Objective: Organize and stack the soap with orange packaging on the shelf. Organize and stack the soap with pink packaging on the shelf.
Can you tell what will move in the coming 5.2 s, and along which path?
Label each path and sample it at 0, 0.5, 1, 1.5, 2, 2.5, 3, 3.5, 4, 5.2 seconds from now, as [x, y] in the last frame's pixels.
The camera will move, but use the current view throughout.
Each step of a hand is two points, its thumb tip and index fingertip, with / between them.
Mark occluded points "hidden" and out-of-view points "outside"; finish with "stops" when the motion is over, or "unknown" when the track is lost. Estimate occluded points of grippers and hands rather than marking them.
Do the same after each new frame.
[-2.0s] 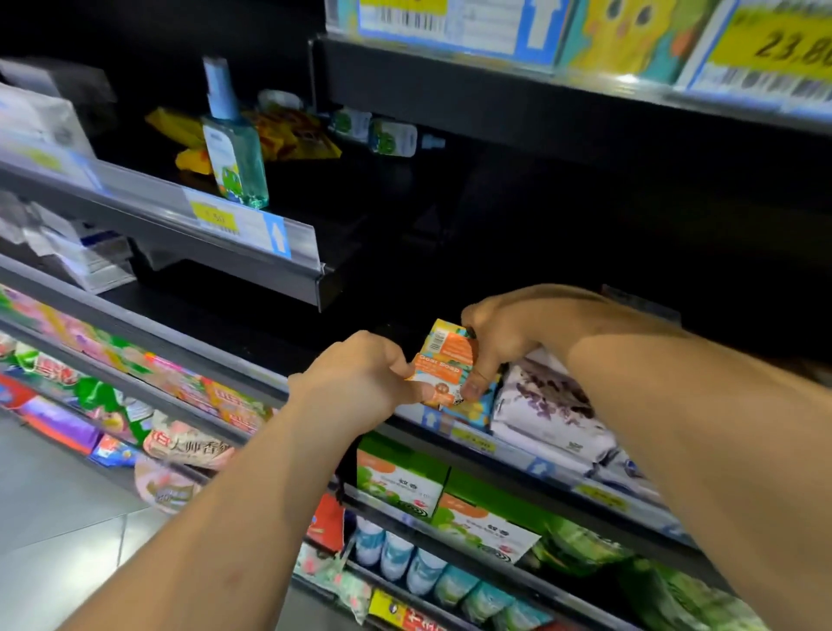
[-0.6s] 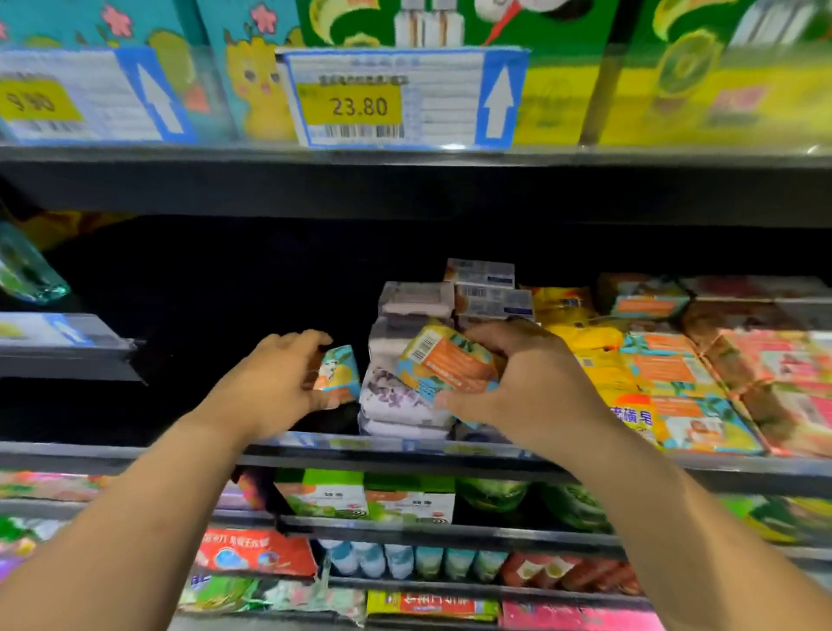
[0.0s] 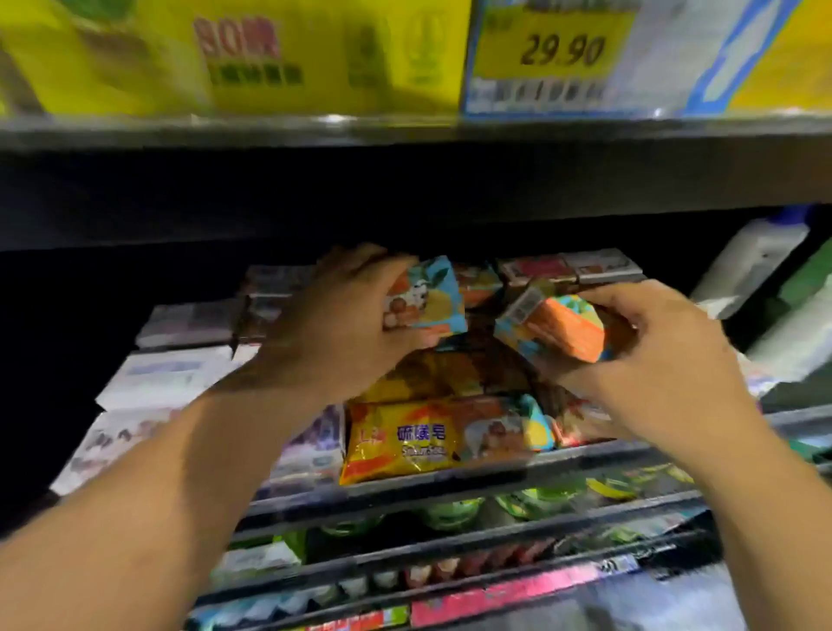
orange and blue soap box: [424, 299] [482, 320] stops
orange and blue soap box: [559, 327] [604, 344] [487, 366] [499, 355] [491, 362] stops
pink goat soap box: [578, 414] [578, 414] [578, 414] [599, 403] [600, 401] [758, 454] [731, 506] [758, 463] [747, 446] [771, 477]
left hand: [443, 333]/[417, 257] [483, 342]/[478, 275] [486, 365]/[479, 340] [518, 420]/[526, 402] [593, 458]/[567, 397] [754, 564]/[741, 392] [770, 554]/[682, 450] [793, 509]/[728, 433] [738, 420]/[671, 402] [824, 555]/[697, 410]
right hand: [534, 376]/[550, 313] [592, 389]/[605, 322] [558, 389]/[554, 349] [616, 460]/[621, 370] [620, 426]/[615, 349] [790, 525]/[760, 412] outside/[742, 458] [784, 419]/[760, 414] [830, 470]/[746, 402] [814, 596]/[764, 431]

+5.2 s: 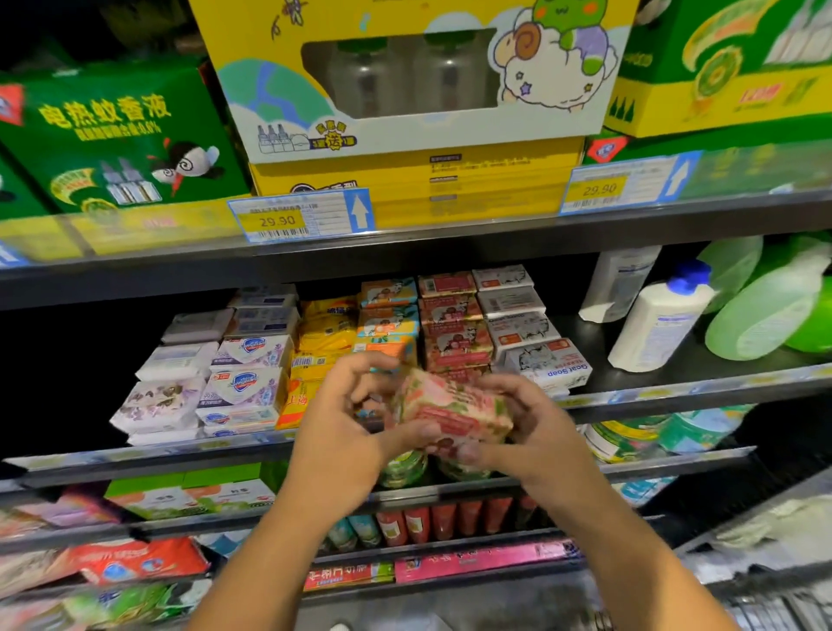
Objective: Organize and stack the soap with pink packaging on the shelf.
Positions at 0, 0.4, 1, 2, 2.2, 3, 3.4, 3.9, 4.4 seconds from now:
pink goat soap box: [452, 410] [450, 412] [377, 405] [821, 582] outside outside outside outside outside
left hand: [441, 440]/[405, 372] [449, 468]/[418, 403] [342, 375]/[355, 385] [790, 551]/[780, 516] [766, 580]/[728, 567] [701, 607]/[685, 577] [701, 616]/[692, 587] [689, 609]/[702, 586] [629, 571]/[617, 551]
right hand: [450, 466]/[469, 388] [437, 428]/[455, 361] [398, 378]/[402, 394] [801, 615]/[817, 551] outside outside outside outside outside/[782, 618]

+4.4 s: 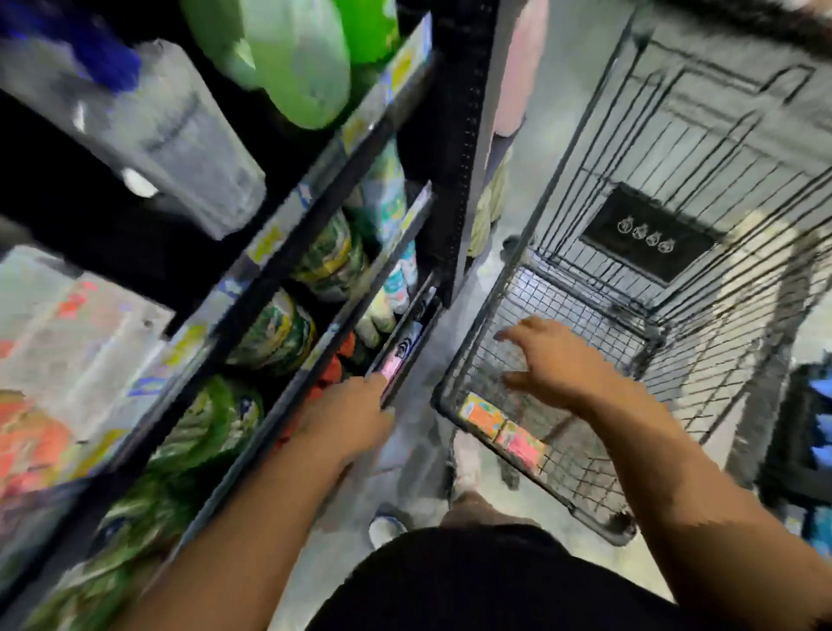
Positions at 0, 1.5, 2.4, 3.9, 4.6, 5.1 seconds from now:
left hand: [389, 409]/[375, 398] outside outside unknown
right hand: [497, 378]/[492, 332] outside outside outside outside outside

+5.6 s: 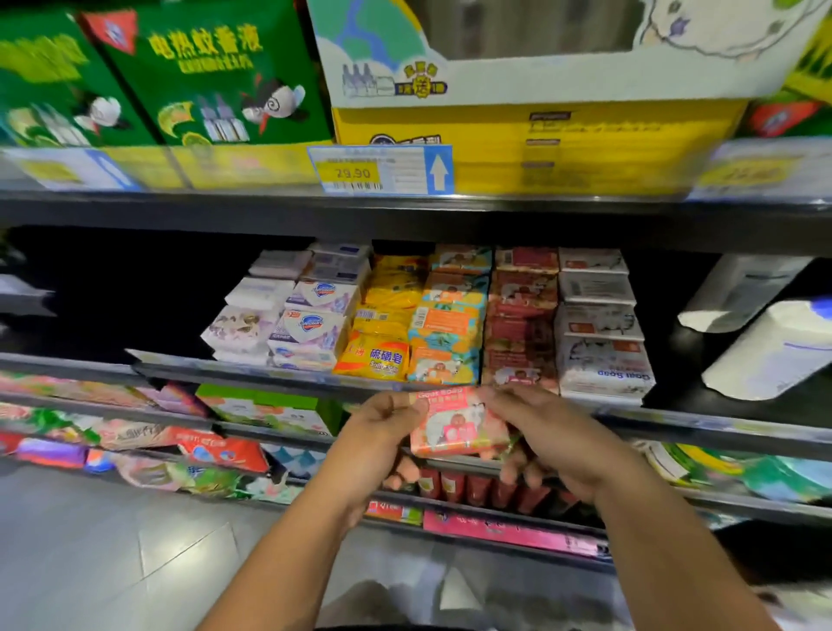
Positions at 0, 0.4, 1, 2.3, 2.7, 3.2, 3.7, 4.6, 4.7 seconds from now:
pink goat soap box: [458, 422] [382, 354] [170, 309] [197, 341] stops
pink goat soap box: [524, 290] [524, 290] [524, 290] [524, 290] [524, 290] [512, 305] [515, 324] [496, 389] [498, 401]
left hand: [426, 400]/[427, 405] [372, 386]/[351, 340] [157, 344]/[154, 293] [450, 347]/[456, 294] [444, 335]/[469, 308] [458, 337]/[469, 315] [459, 335]/[467, 311] [467, 375]/[481, 338] [464, 424]/[489, 357]
right hand: [477, 383]/[470, 390] [386, 353]/[380, 327] [271, 330]/[295, 294] [505, 330]/[534, 296] [524, 322]/[543, 313] [516, 329]/[541, 330] [498, 349]/[531, 307] [513, 384]/[519, 366] [525, 380]/[521, 372]

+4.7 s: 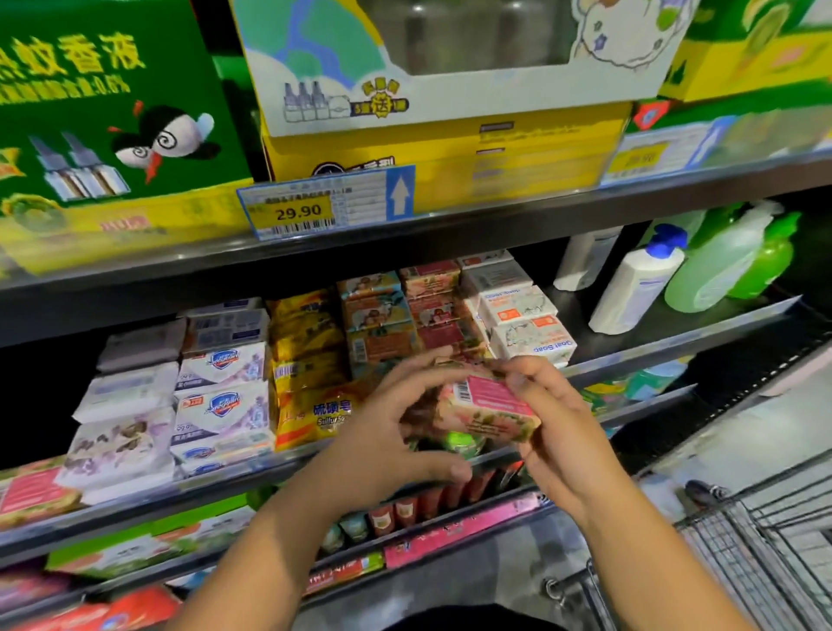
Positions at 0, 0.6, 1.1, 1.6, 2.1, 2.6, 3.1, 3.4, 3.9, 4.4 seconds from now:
pink goat soap box: [485, 409] [557, 401] [578, 399] [530, 403] [478, 404] [383, 413] [296, 425] [282, 419] [112, 448] outside
left hand: [472, 445]/[469, 369] [536, 437]/[541, 372] [558, 440]/[562, 370] [507, 391]/[491, 346] [463, 409]/[431, 368] [376, 448]/[338, 392] [314, 436]/[263, 370] [301, 476]/[256, 394] [61, 431]/[75, 441] [3, 467]/outside
right hand: [505, 379]/[496, 372] [577, 373]/[572, 372] [595, 377]/[588, 356] [552, 391]/[551, 368] [515, 389]/[479, 381] [413, 474]/[388, 393] [316, 487]/[333, 409] [259, 458]/[287, 351] [104, 433]/[139, 428] outside/[17, 452]

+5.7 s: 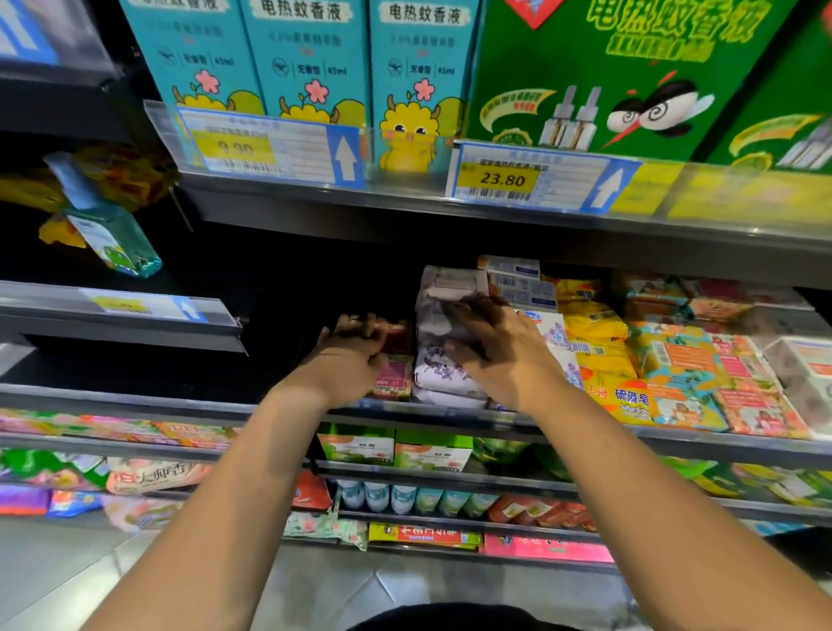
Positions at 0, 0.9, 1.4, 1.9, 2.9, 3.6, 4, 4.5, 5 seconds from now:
pink goat soap box: [714, 297] [714, 297] [714, 297] [714, 305] [825, 348] outside outside outside outside
left hand: [383, 351]/[383, 326] [692, 374]/[668, 332] [712, 339]/[679, 293] [714, 343]/[681, 297] [753, 345]/[705, 315] outside outside outside outside
right hand: [451, 338]/[448, 300] [775, 389]/[776, 369] [762, 331]/[736, 291] [722, 330]/[731, 279] outside outside outside outside outside

